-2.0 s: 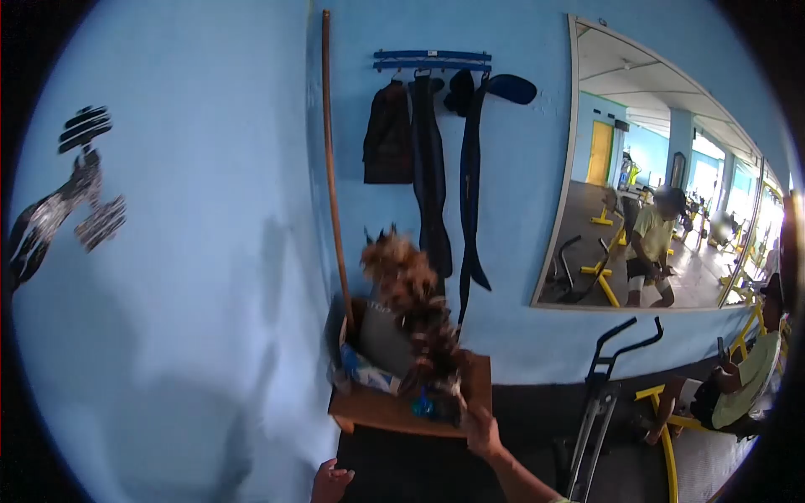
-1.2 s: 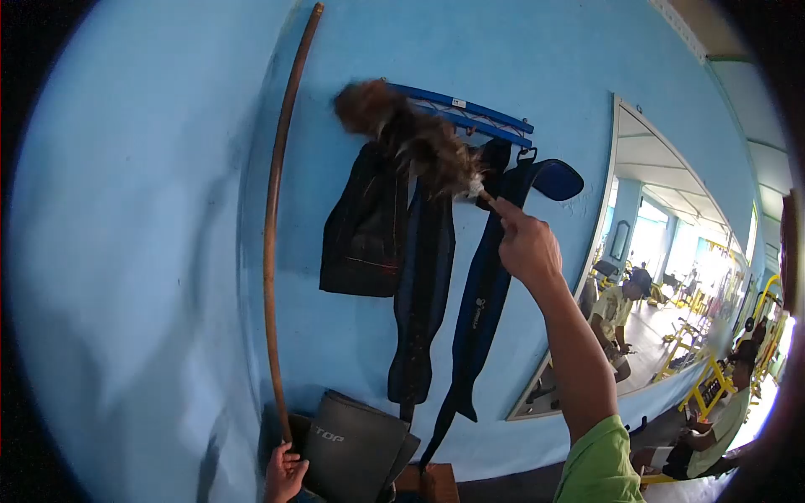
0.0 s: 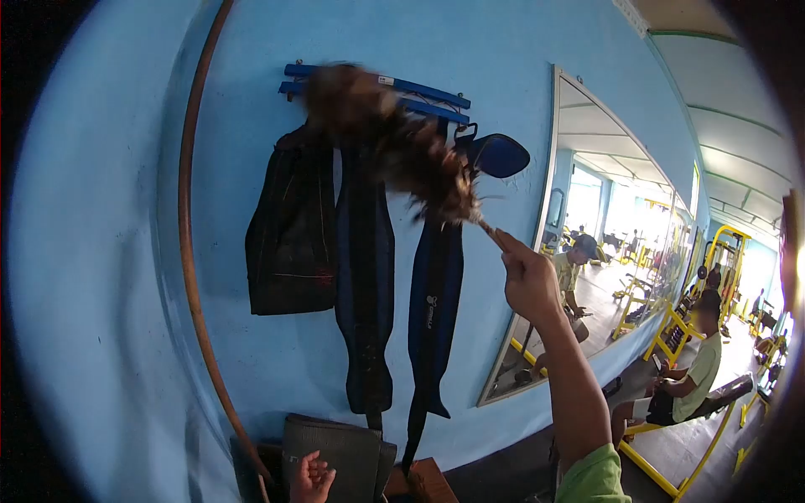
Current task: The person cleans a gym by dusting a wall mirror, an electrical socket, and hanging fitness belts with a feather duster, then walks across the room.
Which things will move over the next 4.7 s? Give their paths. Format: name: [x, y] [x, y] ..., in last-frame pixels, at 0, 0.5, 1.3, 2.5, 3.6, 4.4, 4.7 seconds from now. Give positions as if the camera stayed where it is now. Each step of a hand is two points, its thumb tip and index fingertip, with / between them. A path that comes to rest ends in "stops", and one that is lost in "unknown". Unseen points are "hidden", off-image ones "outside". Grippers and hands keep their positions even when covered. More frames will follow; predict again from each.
brown feather duster: [402, 148] [443, 157] [489, 156] [550, 169] [521, 232] [471, 385] [465, 378]
left hand: [335, 471]/[321, 453] [344, 465]/[333, 447] [369, 340]/[349, 301] [373, 309]/[365, 272] [436, 370]/[417, 333] [429, 395]/[392, 356] [425, 402]/[389, 364]
right hand: [514, 253]/[506, 229] [538, 259]/[531, 236] [578, 261]/[568, 237] [635, 276]/[628, 257] [662, 284]/[650, 272] [575, 412]/[560, 394] [554, 441]/[543, 421]

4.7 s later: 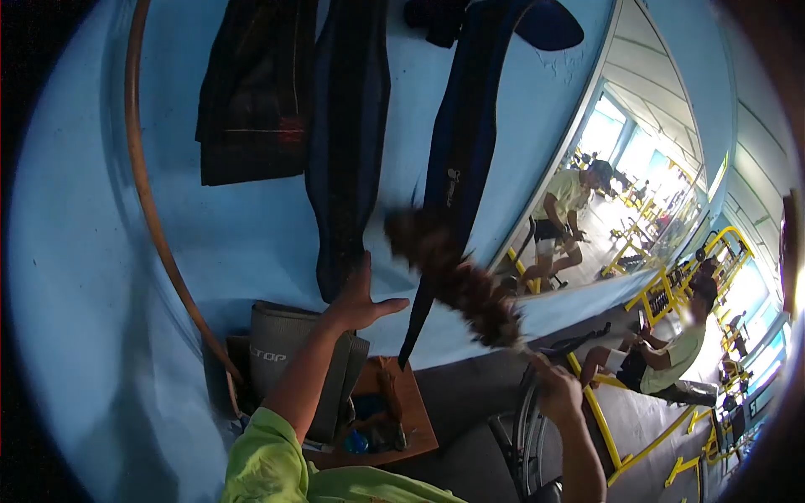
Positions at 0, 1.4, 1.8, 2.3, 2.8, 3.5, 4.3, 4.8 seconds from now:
brown feather duster: [459, 283] [508, 226] [593, 122] [625, 84] [474, 238] [409, 330] [604, 231] [496, 8]
black and blue weightlifting belt with white logo: [459, 157] [451, 151] [437, 129] [446, 155] [407, 165] [426, 169] [432, 162] [432, 162]
wide black and blue weightlifting belt: [347, 138] [383, 130] [364, 112] [378, 127] [352, 118] [369, 131] [358, 106] [330, 118]
left hand: [407, 309]/[370, 252] [454, 250]/[402, 199] [414, 242]/[386, 201] [425, 244]/[418, 206] [381, 231]/[374, 211] [392, 236]/[382, 220] [346, 220]/[330, 198] [305, 218]/[295, 200]
right hand: [544, 386]/[538, 359] [539, 341]/[538, 325] [633, 246]/[633, 219] [701, 222]/[692, 201] [539, 359]/[533, 337] [431, 448]/[434, 424] [575, 380]/[582, 363] [569, 223]/[567, 187]

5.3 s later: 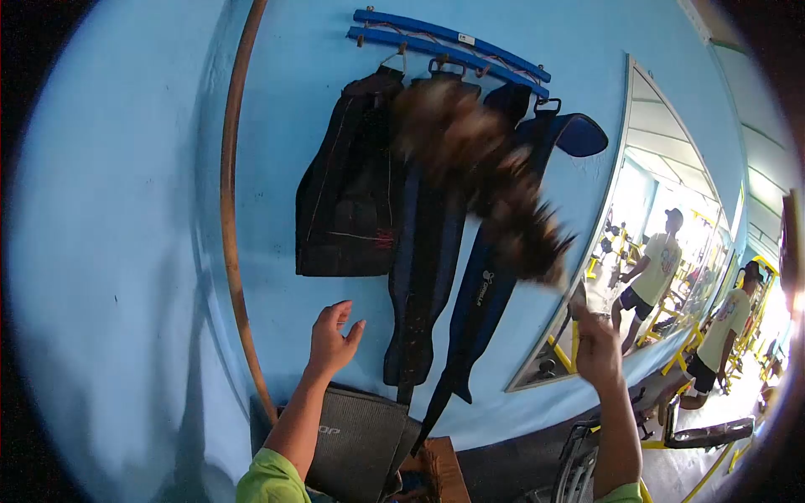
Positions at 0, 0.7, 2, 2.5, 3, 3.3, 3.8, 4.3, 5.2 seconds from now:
brown feather duster: [491, 182] [450, 370] [457, 431] [510, 377] [518, 196] [479, 250] [435, 368] [432, 403] [525, 399]
wide black and blue weightlifting belt: [426, 245] [426, 245] [443, 248] [440, 227] [453, 245] [431, 259] [408, 251] [425, 256] [423, 236]
left hand: [362, 324]/[350, 304] [380, 327]/[371, 320] [434, 335]/[379, 312] [430, 323]/[391, 302] [423, 358]/[410, 327] [408, 353]/[398, 332] [389, 347]/[390, 347] [410, 342]/[399, 334] [377, 301]/[328, 282]
right hand: [592, 334]/[580, 304] [557, 407]/[542, 390] [519, 462]/[510, 452] [590, 445]/[588, 436] [543, 335]/[539, 306] [513, 379]/[508, 359] [476, 480]/[476, 449] outside/[473, 480] outside/[541, 488]

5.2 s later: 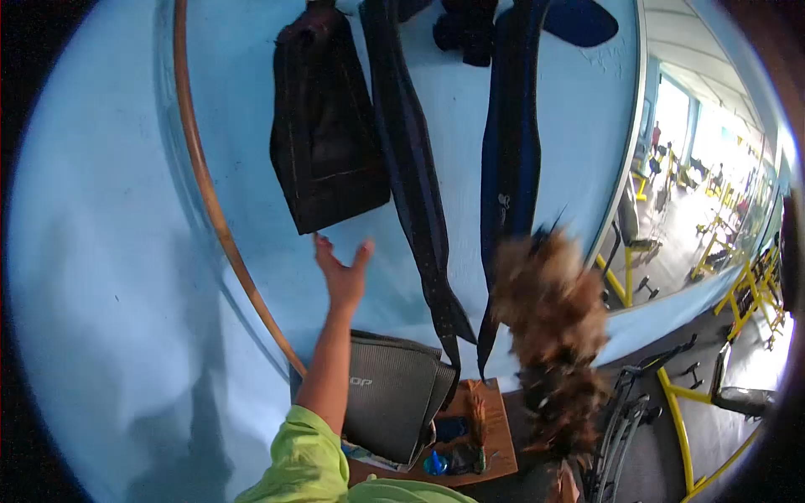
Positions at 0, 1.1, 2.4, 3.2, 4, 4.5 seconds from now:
brown feather duster: [556, 352] [333, 266] [309, 192] outside [210, 1] hidden
black sling straps with red stitching: [324, 126] [314, 128] [321, 100] [302, 119] [306, 132] [306, 132]
left hand: [372, 248]/[323, 235] [285, 231]/[302, 233] [340, 244]/[336, 230] [337, 279]/[317, 255] [259, 317]/[229, 299] [294, 348]/[268, 332]
right hand: [556, 481]/[563, 464] [456, 380]/[443, 360] [541, 363]/[501, 281] [502, 73]/[478, 31] [356, 43]/[333, 19] outside

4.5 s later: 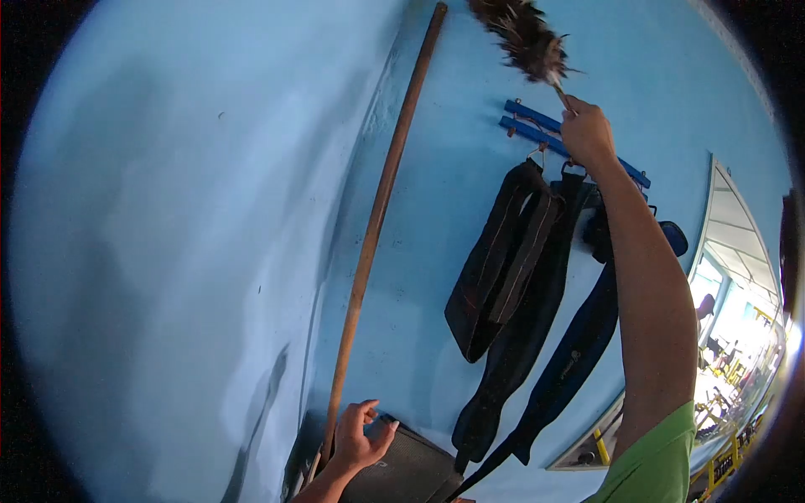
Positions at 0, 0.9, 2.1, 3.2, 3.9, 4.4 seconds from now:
brown feather duster: [522, 31] [387, 479] [402, 326] [354, 497] outside hidden
left hand: [394, 425]/[375, 404] [386, 472]/[374, 453] outside/[339, 493] outside outside unknown
right hand: [561, 123]/[555, 102] outside [448, 464]/[453, 439] outside unknown

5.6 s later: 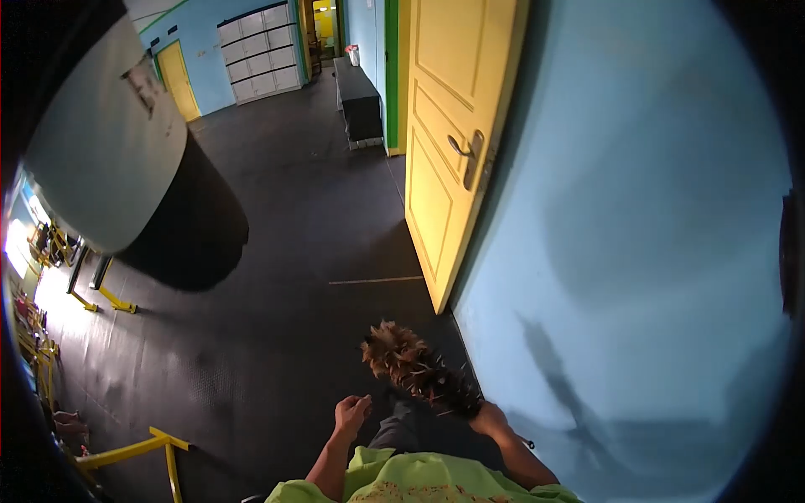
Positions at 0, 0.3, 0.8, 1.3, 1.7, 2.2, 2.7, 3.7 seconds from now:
brown feather duster: [425, 373] [389, 312] [345, 208] [367, 157] [370, 158] [327, 104] [334, 110] [302, 67]
left hand: [369, 399]/[367, 402] [345, 293]/[344, 302] [302, 200]/[301, 202] [290, 155]/[284, 159] [306, 119]/[301, 122] [294, 108]/[291, 112] [292, 87]/[290, 89] [294, 62]/[293, 62]
right hand: [464, 415]/[469, 409] [423, 350]/[422, 342] [371, 222]/[375, 222] [371, 163]/[377, 165] [375, 170]/[379, 172] [336, 109]/[340, 111] [335, 111]/[340, 114] [311, 73]/[313, 75]

